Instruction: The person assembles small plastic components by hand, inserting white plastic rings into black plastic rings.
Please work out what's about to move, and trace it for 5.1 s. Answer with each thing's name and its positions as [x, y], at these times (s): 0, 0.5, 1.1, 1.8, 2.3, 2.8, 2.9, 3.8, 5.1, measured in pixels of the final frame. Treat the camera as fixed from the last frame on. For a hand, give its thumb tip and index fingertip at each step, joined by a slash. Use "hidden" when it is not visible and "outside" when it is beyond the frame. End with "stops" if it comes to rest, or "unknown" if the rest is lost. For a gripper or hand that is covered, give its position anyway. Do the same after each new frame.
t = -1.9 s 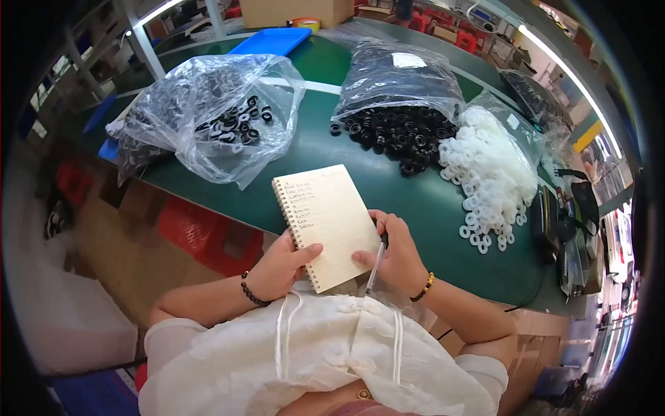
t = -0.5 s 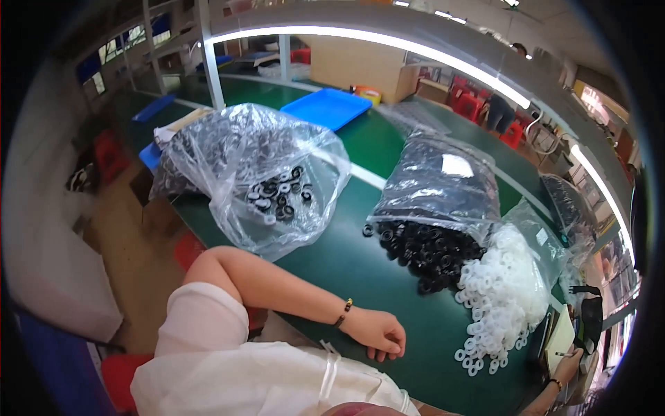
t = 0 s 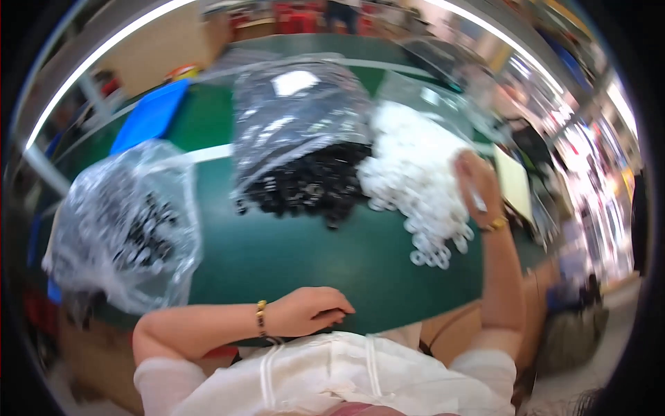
pen: [478, 200] [489, 204] [494, 184] [487, 216] stops
left hand: [339, 318]/[350, 312] [336, 316]/[346, 313] [335, 316]/[345, 313] [337, 248]/[354, 227] [327, 235]/[329, 228] [307, 237]/[313, 229] [309, 236]/[315, 227] [319, 238]/[318, 212] [284, 196]/[288, 180]
right hand: [457, 164]/[461, 163] [488, 191]/[484, 186] [488, 214]/[482, 210] [400, 235]/[406, 202] [359, 216]/[360, 190] [349, 217]/[359, 204] [351, 197]/[364, 184] [454, 251]/[468, 218] [363, 255]/[362, 251]

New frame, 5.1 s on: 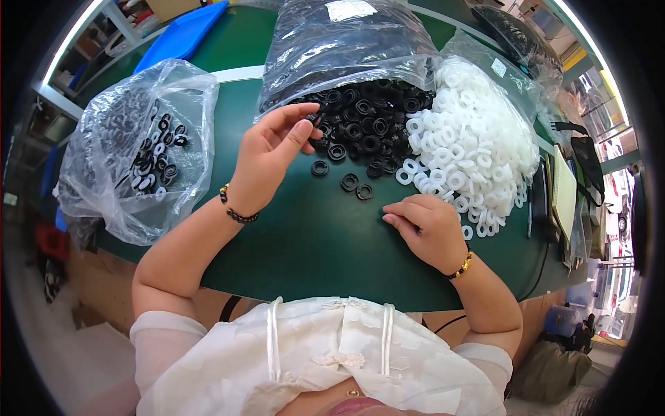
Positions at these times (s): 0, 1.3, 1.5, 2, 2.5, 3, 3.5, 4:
black plastic ring: [313, 122] [367, 216] [372, 231] [363, 243] [375, 215] [353, 208] [321, 181] [343, 210]
left hand: [309, 130]/[317, 112] [350, 205]/[377, 193] [359, 226]/[380, 219] [352, 232]/[373, 231] [352, 217]/[368, 208] [357, 220]/[364, 193] [331, 194]/[334, 170] [338, 220]/[353, 191]
right hand: [390, 217]/[391, 212] [543, 337]/[548, 332] [541, 304]/[552, 290] [378, 253]/[382, 245] [537, 351]/[546, 348] [550, 264]/[561, 252] [435, 197]/[434, 190] [382, 204]/[375, 187]

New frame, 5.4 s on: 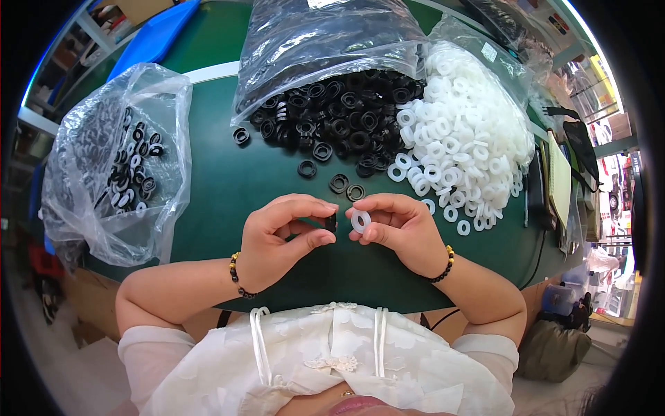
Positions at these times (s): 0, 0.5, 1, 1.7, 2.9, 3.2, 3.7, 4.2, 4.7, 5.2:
black plastic ring: [331, 222] [339, 229] [342, 236] [337, 229] [288, 197] [292, 209] [295, 233] [292, 235] [295, 238] hidden
white plastic ring: [361, 220] [352, 226] [350, 231] [341, 226] [287, 199] [293, 213] [298, 233] [297, 236] [298, 239] hidden
black plastic ring: [308, 168] [308, 168] [308, 168] [308, 168] [318, 188] [327, 205] [336, 224] [338, 229] [341, 232] [342, 238]
white plastic ring: hidden hidden hidden [422, 187] [424, 189] [428, 186] [350, 220] [347, 228] [348, 231] [347, 237]
left hand: [325, 239]/[331, 211] [332, 247]/[334, 216] [333, 247]/[337, 224] [330, 237]/[331, 219] [315, 195]/[328, 177] [322, 216]/[340, 195] [329, 239]/[346, 208] [327, 241]/[338, 218] [331, 244]/[341, 218] [331, 242]/[346, 230]
right hand: [365, 236]/[357, 211] [358, 242]/[350, 206] [355, 245]/[348, 218] [366, 245]/[338, 217] [427, 197]/[427, 180] [429, 196]/[424, 180] [365, 230]/[349, 207] [352, 243]/[343, 210] [354, 241]/[346, 216] [353, 246]/[341, 222]

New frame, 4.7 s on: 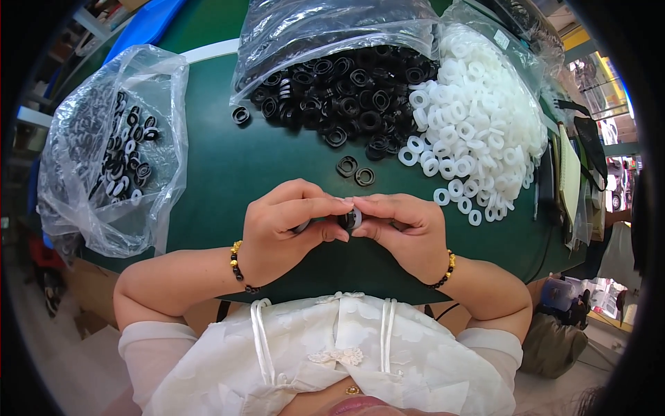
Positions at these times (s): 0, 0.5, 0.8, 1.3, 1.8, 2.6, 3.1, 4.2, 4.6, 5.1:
black plastic ring: [348, 219] [349, 226] [344, 213] [299, 170] hidden hidden hidden hidden hidden hidden
white plastic ring: [356, 218] [356, 225] [336, 204] [301, 167] hidden hidden hidden hidden hidden hidden
black plastic ring: [347, 166] [347, 166] [347, 166] [347, 166] [343, 166] [352, 208] [350, 214] [346, 211] [306, 178] hidden
white plastic ring: [442, 197] [442, 197] [442, 197] [442, 198] [425, 187] [370, 203] [360, 211] [323, 184] [309, 175] hidden
white plastic ring: hidden hidden hidden hidden hidden hidden hidden hidden [444, 172] [417, 180]
left hand: [337, 231]/[349, 205] [338, 229]/[354, 218] [332, 212]/[340, 203] [301, 156]/[315, 152] [333, 180]/[348, 165] [344, 224]/[349, 194] [342, 233]/[345, 201] [339, 215]/[342, 200] [314, 160]/[327, 145] [346, 197]/[364, 181]
right hand: [361, 228]/[354, 202] [361, 234]/[348, 208] [363, 246]/[348, 190] [449, 207]/[443, 189] [433, 192]/[421, 176] [377, 210]/[365, 189] [365, 222]/[355, 196] [370, 234]/[347, 201] [442, 184]/[438, 168] [427, 189]/[417, 162]

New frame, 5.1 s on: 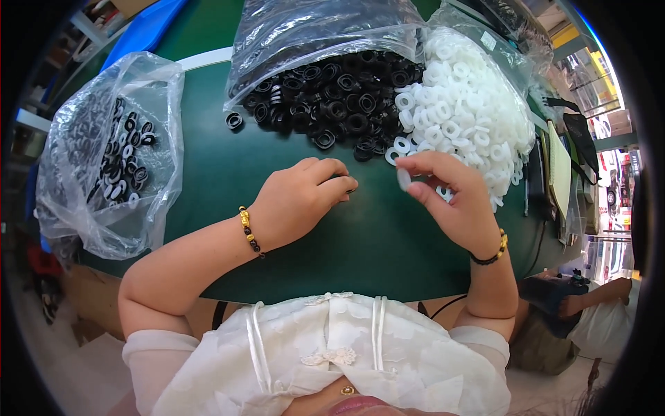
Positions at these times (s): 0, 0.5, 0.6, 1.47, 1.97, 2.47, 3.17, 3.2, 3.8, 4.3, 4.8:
black plastic ring: [350, 185] [332, 188] [333, 193] [335, 204] [339, 213] [340, 216] [323, 183] [316, 175] hidden hidden hidden
white plastic ring: [404, 179] [372, 187] [364, 189] [347, 204] [347, 210] [347, 214] [327, 180] [319, 172] hidden hidden hidden
black plastic ring: [324, 138] [324, 138] [324, 138] [324, 138] [324, 138] [324, 138] [324, 138] [324, 138] [316, 153] [332, 191] [344, 213]
white plastic ring: hidden hidden hidden hidden hidden hidden hidden hidden [394, 188] [368, 195] [353, 209]
left hand: [336, 199]/[353, 183] [326, 202]/[340, 179] [327, 212]/[340, 184] [323, 214]/[330, 189] [333, 225]/[333, 203] [331, 228]/[338, 209] [320, 180]/[330, 169] [311, 164]/[326, 159] [312, 168]/[316, 157] [325, 215]/[334, 188] [329, 228]/[345, 203]
right hand: [414, 188]/[403, 162] [383, 192]/[363, 171] [375, 199]/[358, 175] [353, 219]/[348, 191] [354, 225]/[347, 199] [355, 226]/[345, 204] [383, 206]/[372, 184] [399, 192]/[392, 171] [404, 192]/[389, 174] [376, 203]/[362, 180] [358, 220]/[351, 193]

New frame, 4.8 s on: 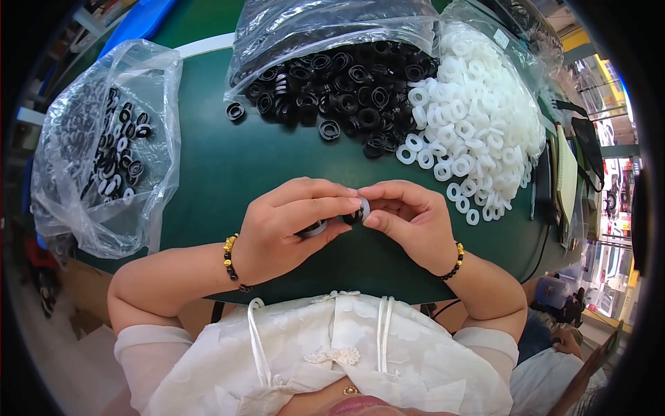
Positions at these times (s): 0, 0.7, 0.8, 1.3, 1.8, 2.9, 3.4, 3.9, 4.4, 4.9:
black plastic ring: [354, 213] [358, 217] [357, 219] [335, 188] hidden hidden hidden hidden hidden hidden
white plastic ring: [364, 209] [364, 214] [362, 217] [341, 188] hidden hidden hidden hidden hidden hidden
black plastic ring: [329, 130] [329, 130] [329, 130] [329, 130] [333, 128] [348, 200] [355, 209] [356, 218] [341, 198] hidden
white plastic ring: hidden hidden hidden hidden [415, 146] [377, 199] [364, 207] [364, 215] [350, 195] hidden
left hand: [337, 228]/[356, 204] [341, 227]/[358, 212] [344, 226]/[359, 212] [329, 193]/[342, 167] [318, 151]/[334, 135] [334, 202]/[357, 182] [341, 229]/[346, 196] [345, 232]/[355, 207] [335, 209]/[340, 184] [127, 120]/[114, 110]
right hand: [368, 221]/[362, 192] [367, 227]/[361, 204] [364, 227]/[357, 208] [391, 198]/[381, 173] [422, 168]/[420, 150] [375, 212]/[365, 183] [369, 223]/[360, 187] [369, 231]/[355, 208] [363, 247]/[353, 180] [419, 168]/[417, 152]

